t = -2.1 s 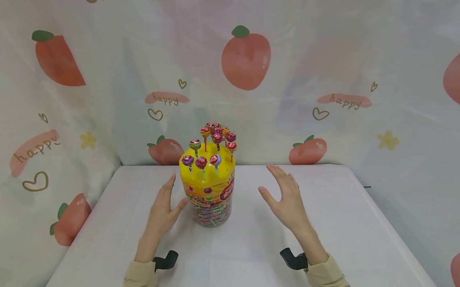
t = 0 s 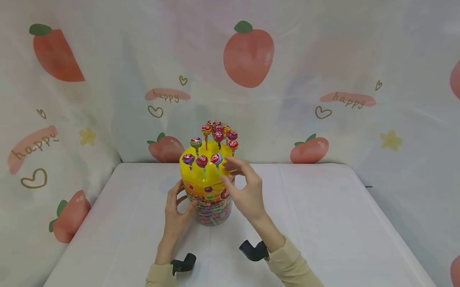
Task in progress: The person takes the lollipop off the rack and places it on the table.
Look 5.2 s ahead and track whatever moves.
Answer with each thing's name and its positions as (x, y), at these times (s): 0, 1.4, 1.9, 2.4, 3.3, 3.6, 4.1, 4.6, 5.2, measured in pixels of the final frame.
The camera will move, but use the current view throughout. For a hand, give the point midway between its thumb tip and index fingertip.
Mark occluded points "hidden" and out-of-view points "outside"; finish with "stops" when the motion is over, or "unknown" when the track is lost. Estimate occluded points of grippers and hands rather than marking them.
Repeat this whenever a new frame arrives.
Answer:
blue-wrapped lollipop: (216, 159) (217, 158) (227, 155) (243, 162) (254, 175) (255, 178) (254, 182) (252, 184) (250, 186)
right hand: (231, 168) (227, 162) (237, 159) (253, 167) (262, 179) (263, 182) (263, 187) stops

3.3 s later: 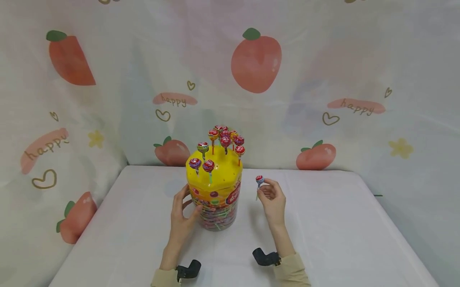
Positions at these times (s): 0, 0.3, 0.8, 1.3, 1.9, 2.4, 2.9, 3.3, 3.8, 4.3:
blue-wrapped lollipop: (259, 180) (261, 183) (259, 188) (258, 190) (256, 191) stops
right hand: (268, 185) (269, 187) (268, 192) (269, 193) (268, 195) (269, 197) (267, 188) (266, 181) (264, 171) (257, 161)

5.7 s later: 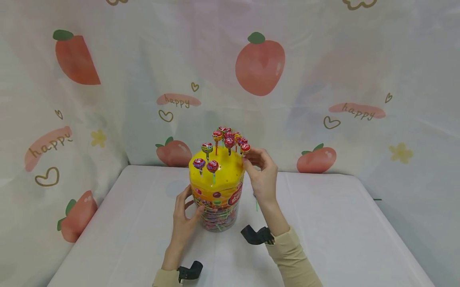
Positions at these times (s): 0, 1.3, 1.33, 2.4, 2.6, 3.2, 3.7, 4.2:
orange-wrapped lollipop: (245, 148) (262, 175) (262, 175) (266, 189) (266, 191) (263, 194) (266, 195) (267, 196)
right hand: (253, 154) (269, 181) (269, 181) (275, 193) (275, 195) (274, 197) stops

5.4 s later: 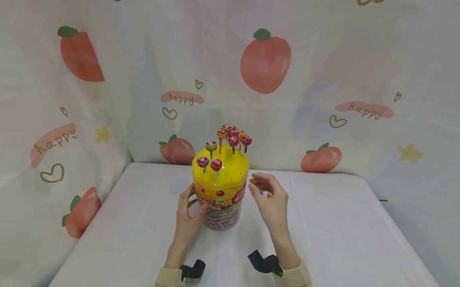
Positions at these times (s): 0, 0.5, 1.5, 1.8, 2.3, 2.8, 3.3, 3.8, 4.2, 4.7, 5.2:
dark pink lollipop with green stick: (216, 165) (216, 165) (216, 166) (218, 165) (223, 161) (246, 166) (271, 176) (281, 176) (282, 182) (279, 192) (278, 195)
right hand: (259, 179) (241, 174) (226, 169) (227, 168) (231, 164) (255, 169) (279, 178) (289, 180) (290, 185) (288, 196) (289, 198)

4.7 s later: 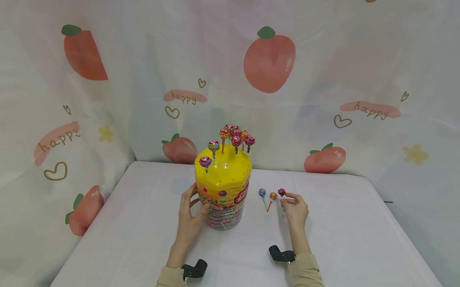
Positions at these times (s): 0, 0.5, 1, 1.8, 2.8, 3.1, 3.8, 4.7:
right hand: (291, 196) (292, 199) (292, 199) (295, 194) (297, 176) (287, 168) (260, 151) (246, 144)

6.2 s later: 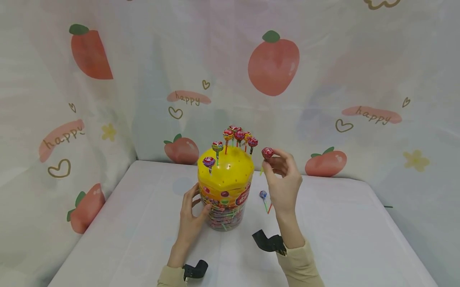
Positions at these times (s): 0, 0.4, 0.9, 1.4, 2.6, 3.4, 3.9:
red lollipop with yellow stick: (267, 153) (280, 168) (287, 177) (295, 183) (290, 199) stops
right hand: (275, 155) (288, 170) (294, 180) (303, 186) (301, 201) stops

